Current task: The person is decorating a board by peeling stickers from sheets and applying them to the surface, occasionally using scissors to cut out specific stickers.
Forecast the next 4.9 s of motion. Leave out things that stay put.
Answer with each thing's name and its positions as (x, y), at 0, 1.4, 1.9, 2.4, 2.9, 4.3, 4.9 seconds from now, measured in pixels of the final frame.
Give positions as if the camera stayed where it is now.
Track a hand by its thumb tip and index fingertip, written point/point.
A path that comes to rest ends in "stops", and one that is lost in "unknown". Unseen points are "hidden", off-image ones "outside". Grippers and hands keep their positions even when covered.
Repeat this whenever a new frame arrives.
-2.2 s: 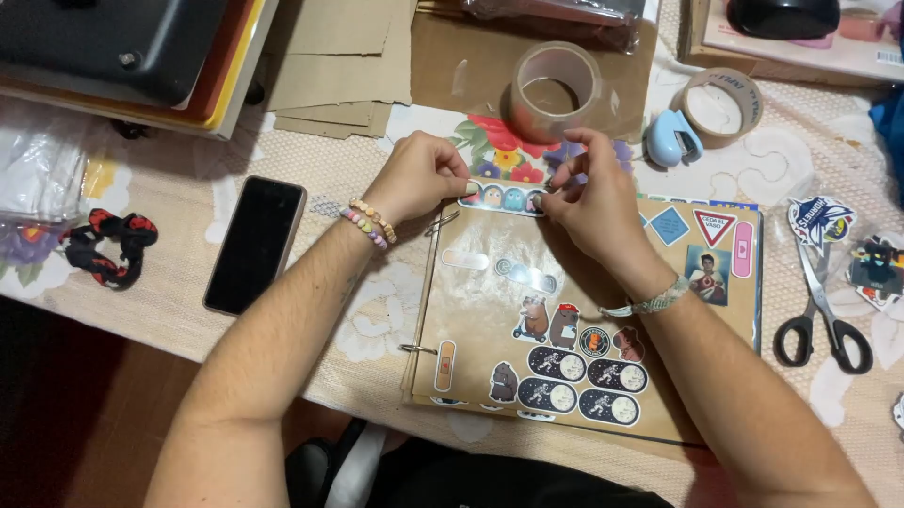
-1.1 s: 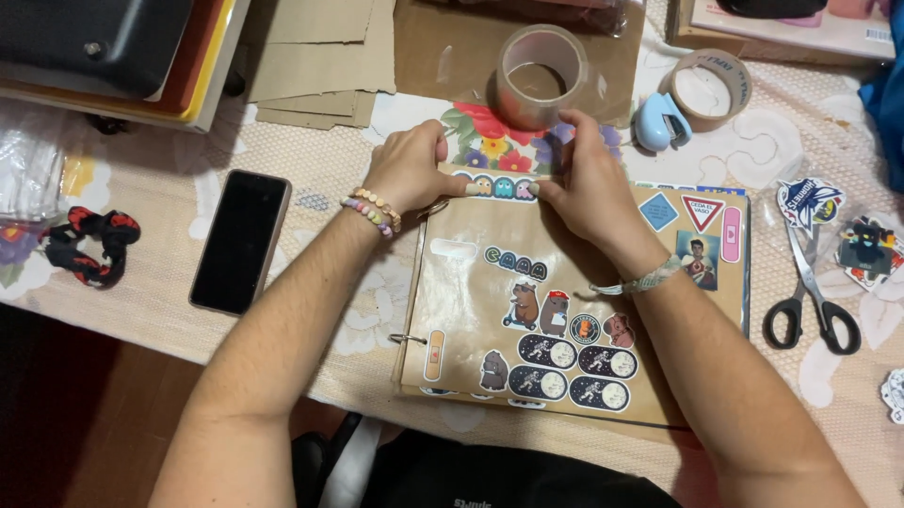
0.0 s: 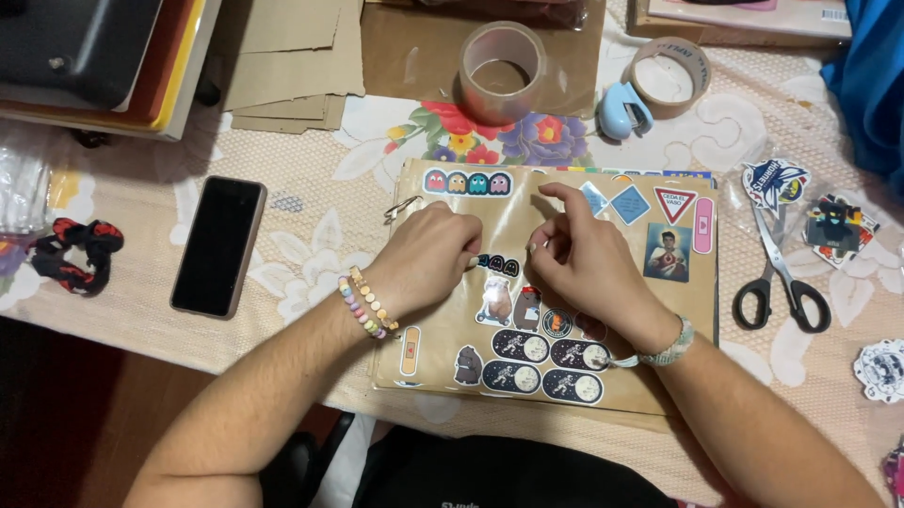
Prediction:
dark Pac-Man and ghosts sticker: (489, 262) (454, 212) (456, 207) (451, 203) stops
left hand: (464, 257)/(461, 262) (425, 209)/(418, 170) (411, 196)/(412, 159) (416, 192)/(419, 155) (429, 197)/(427, 156) (529, 249)/(533, 206) (559, 298)/(567, 156)
right hand: (539, 251)/(542, 193) (480, 210)/(489, 161) (481, 210)/(493, 158) (482, 205)/(491, 151) (477, 207)/(491, 153) (604, 212)/(607, 152) (591, 187)/(592, 124)

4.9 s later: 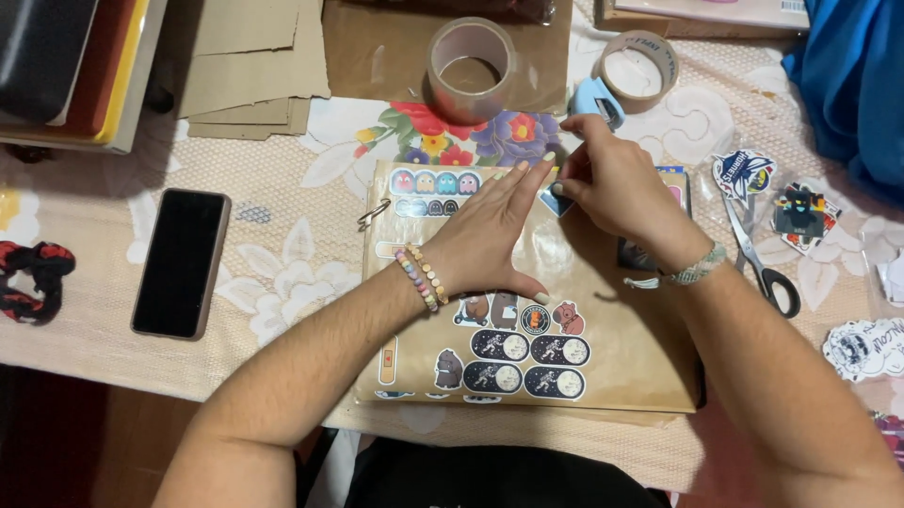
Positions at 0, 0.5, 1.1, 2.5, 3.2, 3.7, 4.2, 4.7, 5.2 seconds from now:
blue diamond sticker: (558, 198) (576, 186) (506, 192) stops
blue diamond sticker: (604, 201) (604, 201) (604, 201) (604, 201) (624, 151) (548, 198) stops
left hand: (544, 304)/(546, 161) (544, 327)/(537, 238) (526, 316)/(499, 218) (571, 334)/(575, 229) (557, 330)/(571, 232) (501, 230)/(524, 188) (502, 232)/(530, 196) stops
right hand: (571, 191)/(569, 126) (587, 177)/(611, 117) (512, 186)/(511, 123) (602, 230)/(644, 157) (635, 155)/(649, 144) (542, 217)/(526, 221) (549, 219)/(523, 217) (551, 225)/(532, 222) (549, 227)/(533, 220)

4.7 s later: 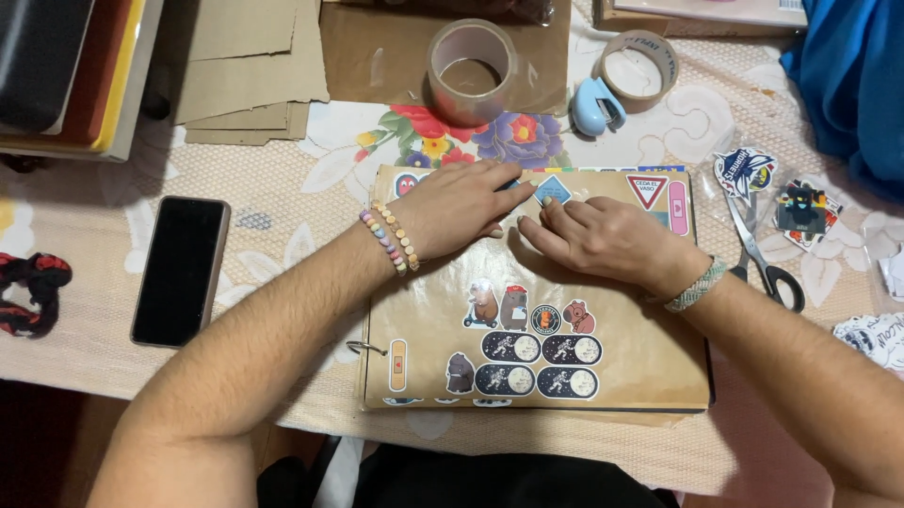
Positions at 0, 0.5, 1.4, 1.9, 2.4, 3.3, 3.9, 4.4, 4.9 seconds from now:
rectangular portrait sticker: (646, 233) (646, 233) (646, 233) (649, 240) (671, 234) (588, 201) stops
left hand: (498, 231)/(529, 189) (498, 231)/(527, 194) (540, 280)/(568, 214) (569, 292)/(634, 173) (581, 286)/(649, 147) (544, 251)/(559, 217) (543, 253)/(560, 219) (545, 254)/(560, 219) (546, 251)/(566, 214)
right hand: (550, 222)/(531, 219) (548, 224)/(532, 217) (653, 209)/(681, 145) (657, 243)/(658, 159) (707, 230)/(741, 160) (604, 188)/(607, 116) (597, 189)/(605, 124) (597, 187)/(604, 120) (590, 201)/(625, 135)

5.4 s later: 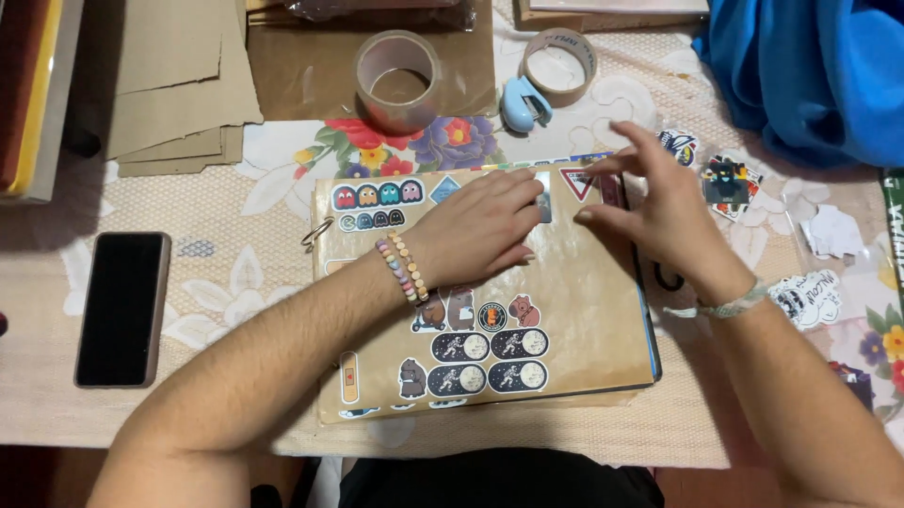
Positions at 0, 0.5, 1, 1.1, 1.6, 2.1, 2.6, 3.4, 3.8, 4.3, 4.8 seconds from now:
pink bandage sticker: (612, 193) (612, 193) (612, 193) (612, 193) (612, 193) (612, 193) (616, 191) (608, 188) (613, 167) (607, 188) (616, 167)
left hand: (533, 257)/(528, 220) (543, 265)/(536, 199) (540, 266)/(530, 209) (539, 266)/(530, 208) (537, 269)/(538, 200) (536, 264)/(567, 183) (574, 319)/(605, 270) (581, 287)/(588, 209) (569, 281)/(600, 204) (568, 281)/(595, 210) (545, 135)/(552, 119)
right hand: (582, 217)/(610, 123) (576, 179)/(569, 166) (568, 213)/(558, 207) (567, 215)/(557, 210) (568, 217)/(560, 209) (615, 177)/(628, 138) (605, 229)/(623, 156) (601, 216)/(615, 159) (631, 178)/(642, 145) (622, 215)/(600, 204) (642, 186)/(650, 174)

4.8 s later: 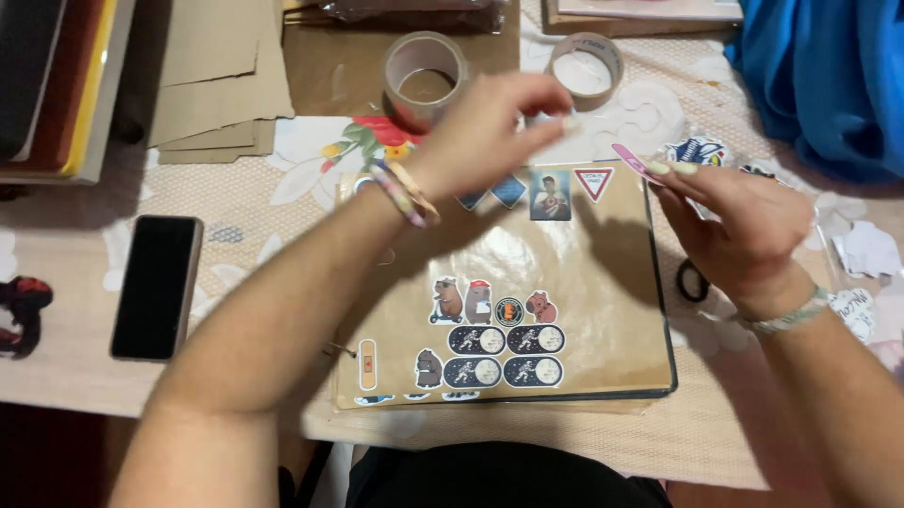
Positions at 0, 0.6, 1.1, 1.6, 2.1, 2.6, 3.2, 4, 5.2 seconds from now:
pink bandage sticker: (634, 162) (359, 267) (380, 248) (394, 238) (370, 236) (376, 234) stops
orange bandage sticker: (368, 255) (368, 255) (368, 255) (368, 255) (368, 255) (368, 255) (368, 255) (368, 254) (465, 214)
left hand: (566, 131)/(574, 115) (359, 221)/(372, 241) (350, 248)/(359, 244) (347, 246)/(352, 231) (352, 270)/(348, 240) (357, 265)/(365, 242) (355, 268)/(366, 261) (368, 279)/(363, 241) (401, 266)/(397, 244)
right hand: (661, 185)/(669, 172) (414, 300)/(397, 303) (425, 252)/(426, 201) (422, 244)/(432, 195) (394, 246)/(401, 199) (408, 232)/(412, 186) (406, 246)/(404, 189) (386, 256)/(379, 201) (482, 209)/(489, 163)

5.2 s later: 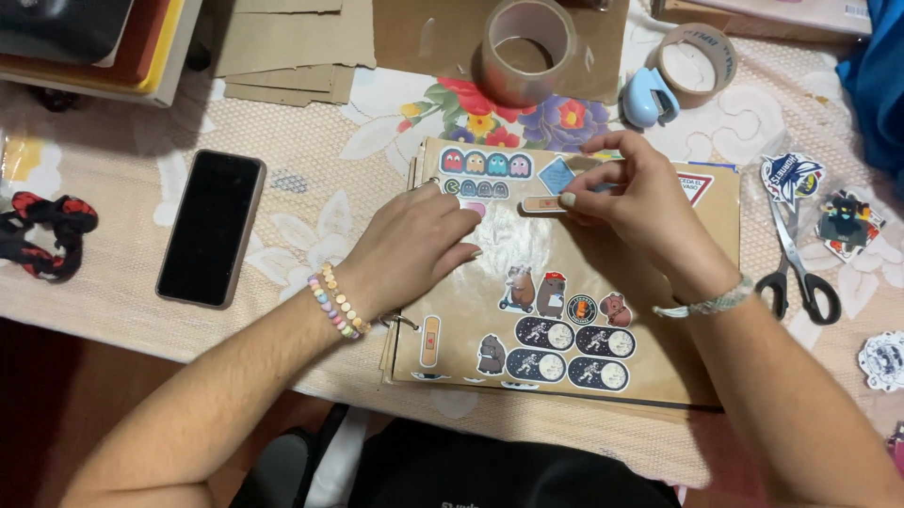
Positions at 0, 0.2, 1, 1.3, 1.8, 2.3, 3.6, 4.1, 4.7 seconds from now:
orange bandage sticker: (547, 205) (528, 197) (639, 177) (776, 184) (706, 256) (733, 200) (729, 206) (719, 198) (712, 202)
left hand: (476, 250)/(472, 226) (482, 254)/(483, 211) (426, 333)/(423, 318) (504, 315)/(485, 302) (702, 239)/(684, 249) (702, 172)/(699, 177) (726, 189)/(712, 190) (644, 244)/(635, 252) (567, 242)/(566, 245)
right hand: (569, 202)/(581, 154) (545, 197)/(560, 154) (665, 188)/(692, 153) (784, 207)/(826, 185) (714, 277)/(745, 249) (740, 221)/(777, 200) (741, 222)/(791, 198) (733, 183)/(751, 136) (723, 190)/(729, 145)

